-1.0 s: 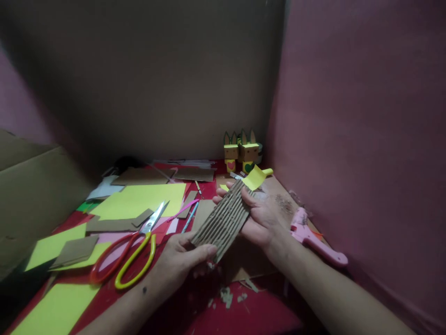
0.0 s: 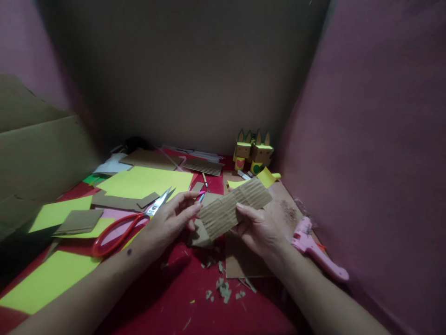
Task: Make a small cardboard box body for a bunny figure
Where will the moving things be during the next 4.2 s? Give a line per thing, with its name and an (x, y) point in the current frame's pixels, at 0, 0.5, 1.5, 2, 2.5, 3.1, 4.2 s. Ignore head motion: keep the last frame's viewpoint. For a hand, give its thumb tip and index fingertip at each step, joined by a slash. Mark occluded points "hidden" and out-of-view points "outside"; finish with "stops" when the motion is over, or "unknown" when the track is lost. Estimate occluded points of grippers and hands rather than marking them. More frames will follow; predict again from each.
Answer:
peeled corrugated cardboard strip: (233, 208) (230, 216) (234, 221) (237, 221) (235, 222) (234, 223) (236, 236)
left hand: (202, 206)/(202, 199) (213, 228)/(209, 233) (223, 240)/(218, 234) (218, 222)/(217, 247) (227, 258)/(225, 255) (226, 244)/(223, 249) (229, 254)/(231, 255)
right hand: (234, 205)/(236, 200) (231, 213)/(224, 194) (245, 193)/(240, 181) (245, 196)/(245, 188) (244, 198)/(237, 189) (244, 196)/(240, 189) (241, 207)/(227, 191)

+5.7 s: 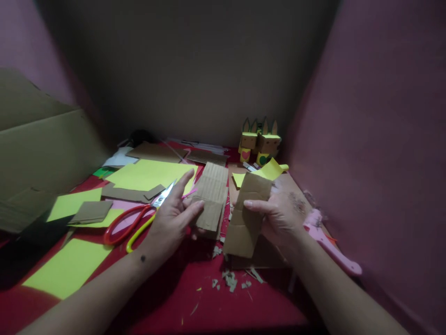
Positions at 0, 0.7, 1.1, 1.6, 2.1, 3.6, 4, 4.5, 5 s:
peeled corrugated cardboard strip: (247, 216) (240, 227) (233, 230) (227, 238) (230, 240) (222, 242) (226, 241) (236, 229) (242, 217)
peeled corrugated cardboard strip: (210, 196) (196, 197) (203, 226) (207, 237) (211, 240) hidden hidden hidden hidden
left hand: (209, 202)/(192, 174) (188, 183)/(182, 198) (208, 203)/(205, 220) (215, 208)/(226, 205) (219, 210)/(231, 211) (212, 218)/(207, 237) (225, 226)/(229, 221) (235, 243)/(235, 229) (238, 245)/(237, 224)
right hand: (245, 204)/(245, 186) (233, 211)/(227, 200) (226, 208)/(224, 189) (220, 214)/(221, 194) (231, 205)/(233, 190) (229, 211)/(224, 208) (233, 209)/(228, 197) (244, 182)/(231, 182) (248, 186)/(238, 180)

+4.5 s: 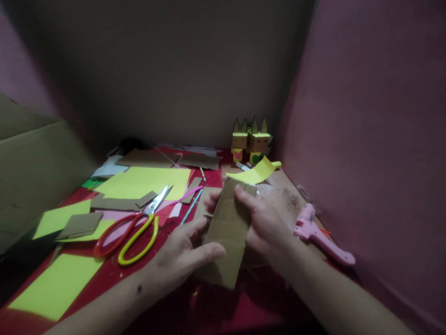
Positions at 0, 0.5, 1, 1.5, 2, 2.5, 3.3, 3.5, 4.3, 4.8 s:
peeled corrugated cardboard strip: (227, 232) (236, 218) (235, 216) (232, 214) (236, 210) (233, 214) (235, 208) (237, 212) (236, 218) (234, 215)
left hand: (226, 246)/(228, 231) (230, 248)/(230, 226) (230, 249)/(228, 224) (229, 245)/(228, 222) (230, 244)/(226, 212) (228, 239)/(225, 216) (225, 237)/(222, 233) (224, 237)/(223, 237) (218, 234)/(222, 225) (227, 244)/(225, 237)
right hand: (233, 184)/(220, 184) (241, 187)/(230, 181) (235, 194)/(226, 185) (227, 206)/(219, 193) (230, 203)/(222, 190) (228, 206)/(221, 194) (226, 206)/(215, 204) (239, 196)/(223, 193) (239, 207)/(224, 198) (249, 178)/(226, 184)

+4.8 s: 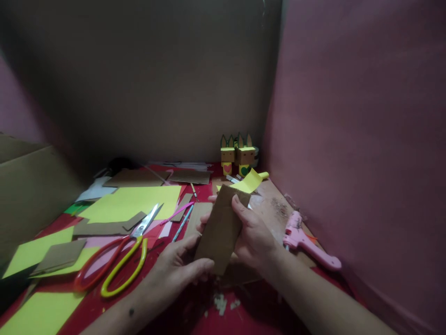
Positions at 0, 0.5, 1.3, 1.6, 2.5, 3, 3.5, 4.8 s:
peeled corrugated cardboard strip: (222, 229) (212, 243) (208, 256) (187, 251) hidden hidden (187, 247) (187, 247)
peeled corrugated cardboard strip: hidden hidden hidden (210, 256) (210, 250) (218, 248) (219, 250) (217, 252)
left hand: (217, 260)/(215, 253) (206, 238)/(201, 235) (206, 239)/(194, 247) (190, 229)/(178, 237) unknown
right hand: (232, 192)/(213, 199) (221, 205)/(206, 206) (210, 212)/(201, 221) (209, 216)/(202, 215) (217, 238)/(212, 219) (223, 234)/(215, 219) (222, 234)/(213, 217) (221, 234)/(212, 221)

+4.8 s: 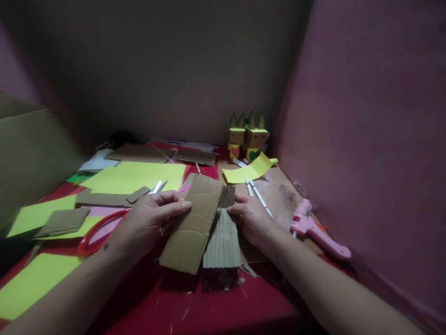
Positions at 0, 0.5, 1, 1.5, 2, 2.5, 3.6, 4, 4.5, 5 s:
peeled corrugated cardboard strip: (192, 223) (208, 223) (215, 210) (210, 225) (214, 226) (215, 225) (214, 227) (209, 223) (209, 227) (210, 231)
peeled corrugated cardboard strip: (222, 231) (220, 220) hidden hidden hidden hidden hidden hidden hidden hidden
left hand: (195, 205)/(185, 211) (201, 210)/(196, 221) (221, 217)/(222, 221) (206, 203)/(195, 212) (209, 206)/(196, 218) (207, 207)/(195, 219) (214, 208)/(210, 210) (210, 208)/(207, 207) (208, 207)/(205, 209) (212, 212)/(211, 199)
right hand: (227, 214)/(218, 201) (222, 209)/(217, 197) (228, 197)/(229, 205) (225, 196)/(221, 198) (223, 199)/(218, 199) (217, 207)/(215, 199) (213, 209)/(212, 200) (214, 210)/(215, 210) (217, 212)/(217, 207) (220, 214)/(214, 205)

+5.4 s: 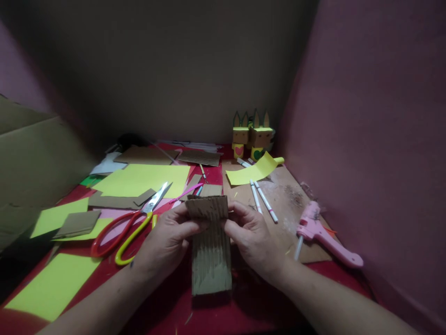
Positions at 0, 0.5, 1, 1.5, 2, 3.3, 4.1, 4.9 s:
peeled corrugated cardboard strip: (210, 244) (206, 256) (202, 248) (212, 243) (211, 242) (210, 241) (211, 244) (214, 235)
left hand: (212, 224)/(212, 207) (207, 244)/(210, 241) (201, 227)/(205, 223) (219, 216)/(221, 206) (216, 216)/(218, 206) (212, 217)/(215, 209) (206, 214)/(200, 198) (199, 211)/(189, 215)
right hand: (220, 225)/(213, 220) (228, 235)/(222, 222) (221, 229)/(218, 227) (214, 218)/(212, 210) (213, 216)/(209, 207) (212, 220)/(211, 209) (215, 224)/(211, 210) (220, 210)/(216, 211)

